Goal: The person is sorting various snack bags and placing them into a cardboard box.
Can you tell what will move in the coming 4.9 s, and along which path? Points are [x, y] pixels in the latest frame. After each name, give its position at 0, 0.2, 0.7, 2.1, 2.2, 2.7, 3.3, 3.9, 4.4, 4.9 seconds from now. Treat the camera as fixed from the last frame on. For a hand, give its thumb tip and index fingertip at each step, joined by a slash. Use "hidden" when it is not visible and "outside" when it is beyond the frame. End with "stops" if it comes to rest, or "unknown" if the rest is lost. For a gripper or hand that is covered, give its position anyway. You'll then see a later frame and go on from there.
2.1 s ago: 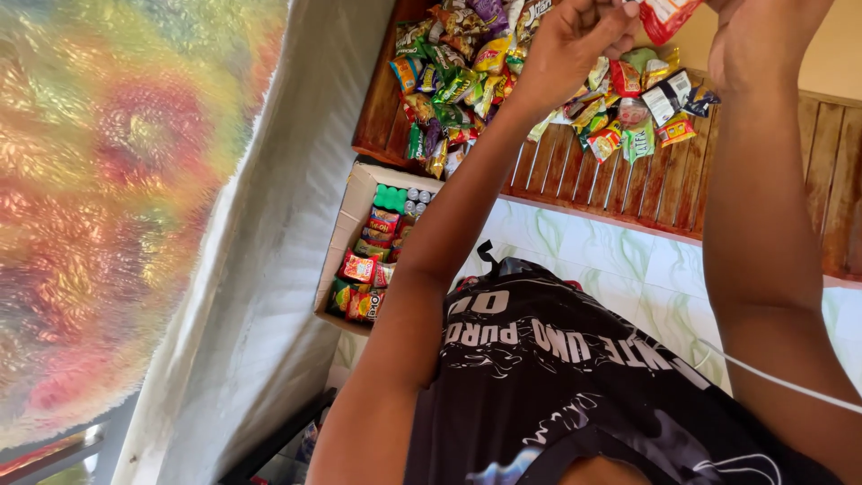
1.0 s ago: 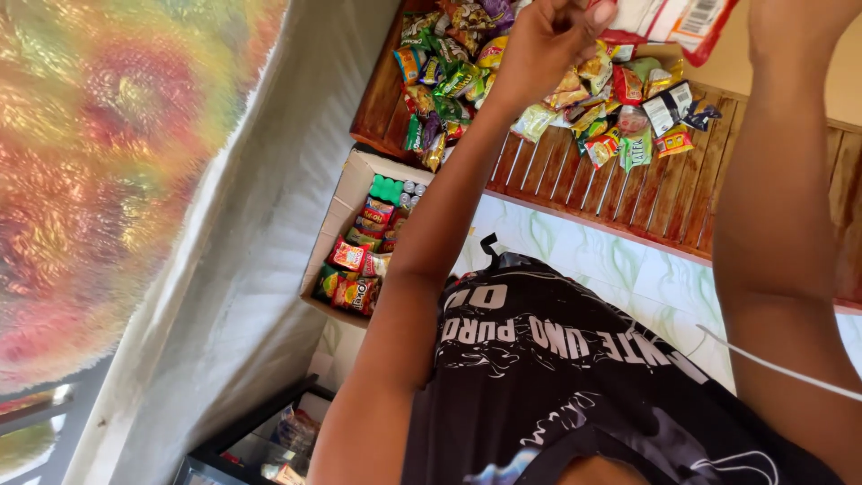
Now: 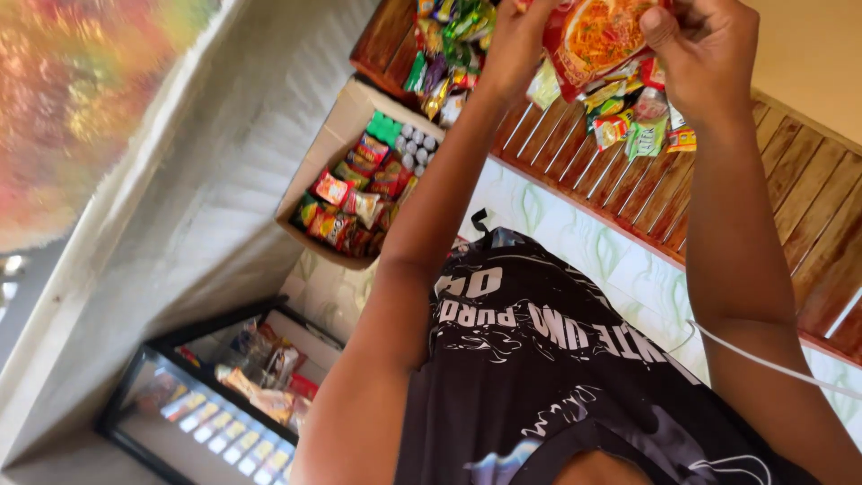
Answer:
red instant noodle packet: [599, 36] [550, 112] [443, 162] [444, 169] [449, 178] [456, 176] [466, 172] [460, 118] stops
left hand: outside [506, 70]/[513, 77] [432, 163]/[441, 168] [453, 200]/[448, 199] unknown
right hand: [646, 8]/[651, 9] [598, 96]/[611, 104] [488, 178]/[489, 165] [483, 201]/[483, 201] [485, 205]/[485, 206] unknown

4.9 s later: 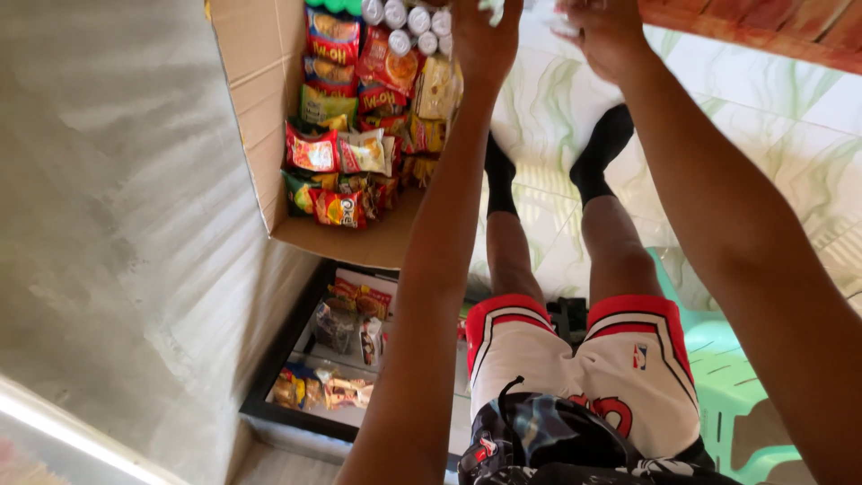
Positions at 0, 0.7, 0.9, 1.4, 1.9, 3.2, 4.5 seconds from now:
white Loaded snack bag: hidden [791, 299] outside hidden hidden hidden hidden
left hand: outside [745, 285]/[726, 225] outside unknown
right hand: [568, 3]/outside outside outside unknown

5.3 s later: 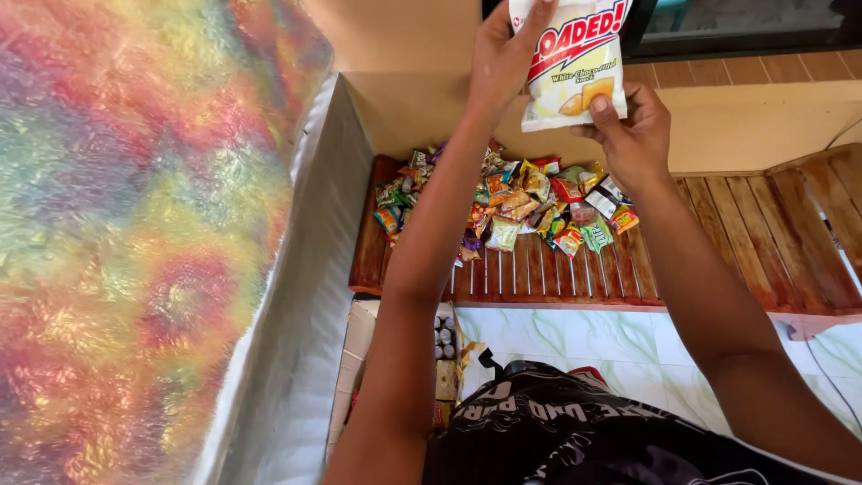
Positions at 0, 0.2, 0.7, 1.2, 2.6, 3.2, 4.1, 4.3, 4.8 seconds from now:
white Loaded snack bag: [572, 62] [591, 76] [573, 93] [592, 61] [549, 90] [564, 75] [528, 96] [537, 92] [578, 109]
left hand: outside/[554, 16] [593, 12]/[581, 13] [591, 17]/[567, 27] [551, 10]/[552, 22] [532, 22]/[528, 29] [514, 1]/[519, 8] [476, 59]/[486, 52] [475, 60]/[485, 50] [542, 56]/[553, 56]
right hand: [601, 100]/[603, 92] [612, 107]/[614, 102] [601, 117]/[610, 113] [615, 111]/[636, 104] [598, 116]/[620, 104] [600, 108]/[635, 99] [566, 138]/[588, 104] [571, 138]/[575, 118] [622, 120]/[618, 103]

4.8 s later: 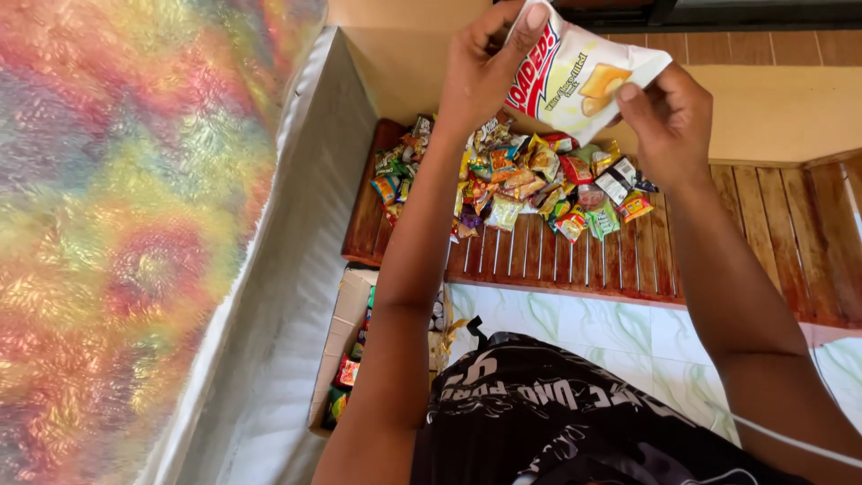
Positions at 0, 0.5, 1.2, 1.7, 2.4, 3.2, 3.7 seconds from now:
white Loaded snack bag: [576, 75] [555, 83] [488, 129] [382, 235] [303, 395] [335, 388] [331, 384]
left hand: [537, 20]/[549, 19] [506, 38]/[524, 19] [459, 126]/[459, 55] [375, 247]/[373, 231] [276, 405]/[281, 400] [327, 397]/[314, 399] [338, 385]/[323, 387]
right hand: [623, 85]/[620, 67] [596, 116]/[598, 92] [536, 155]/[539, 108] [413, 275]/[389, 259] [309, 399]/[306, 387] [341, 384]/[342, 374] [338, 385]/[335, 374]

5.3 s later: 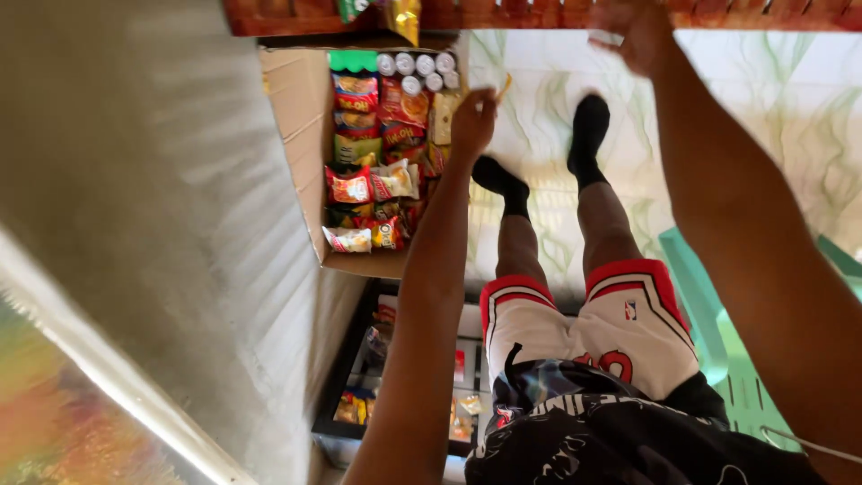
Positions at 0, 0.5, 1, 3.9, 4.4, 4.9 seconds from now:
yellow Cracklings snack bag: hidden hidden outside [766, 240] [845, 338] outside

